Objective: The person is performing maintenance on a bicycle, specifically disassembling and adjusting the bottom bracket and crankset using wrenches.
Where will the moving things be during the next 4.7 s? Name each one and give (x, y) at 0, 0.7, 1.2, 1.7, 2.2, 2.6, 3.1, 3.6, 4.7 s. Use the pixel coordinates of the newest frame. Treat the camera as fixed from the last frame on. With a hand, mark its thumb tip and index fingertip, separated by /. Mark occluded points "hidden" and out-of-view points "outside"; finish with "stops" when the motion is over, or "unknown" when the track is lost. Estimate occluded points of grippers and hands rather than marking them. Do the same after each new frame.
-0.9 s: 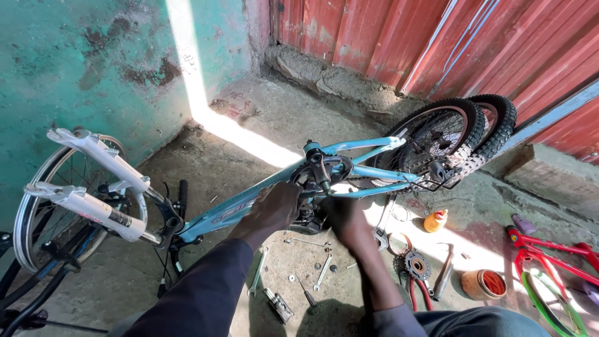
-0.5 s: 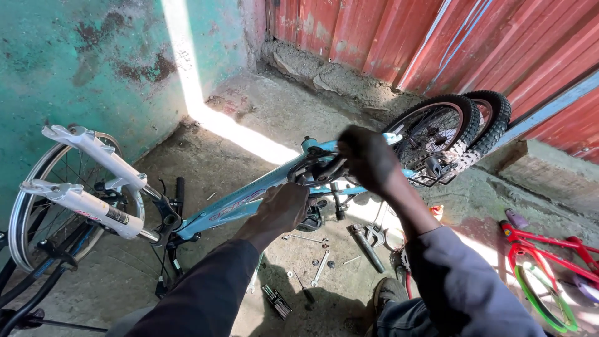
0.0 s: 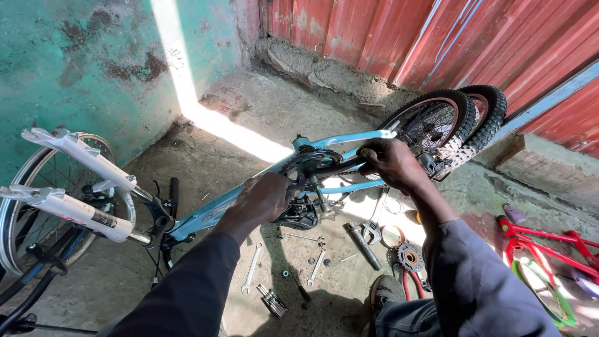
left hand: (289, 191)/(282, 194) (289, 183)/(279, 175) (288, 180)/(277, 170) (280, 190)/(273, 174) (290, 194)/(275, 189) (293, 200)/(271, 172) (288, 199)/(276, 175) (286, 196)/(276, 173) (289, 195)/(275, 163)
right hand: (364, 151)/(359, 153) (362, 154)/(358, 158) (356, 162)/(355, 168) (357, 154)/(356, 168) (359, 155)/(361, 161) (360, 151)/(360, 158) (354, 146)/(367, 148) (400, 144)/(396, 136) (357, 150)/(355, 158)

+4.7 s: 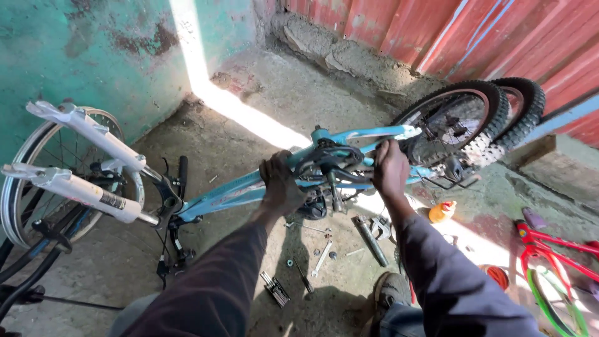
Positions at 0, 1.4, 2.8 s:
steel wrench: (312, 188) hidden (358, 190)
left hand: (304, 184)/(291, 150) (301, 196)/(307, 193) (279, 188)/(280, 193)
right hand: (382, 141)/(378, 149) (316, 182)/(349, 186) (352, 184)/(376, 187)

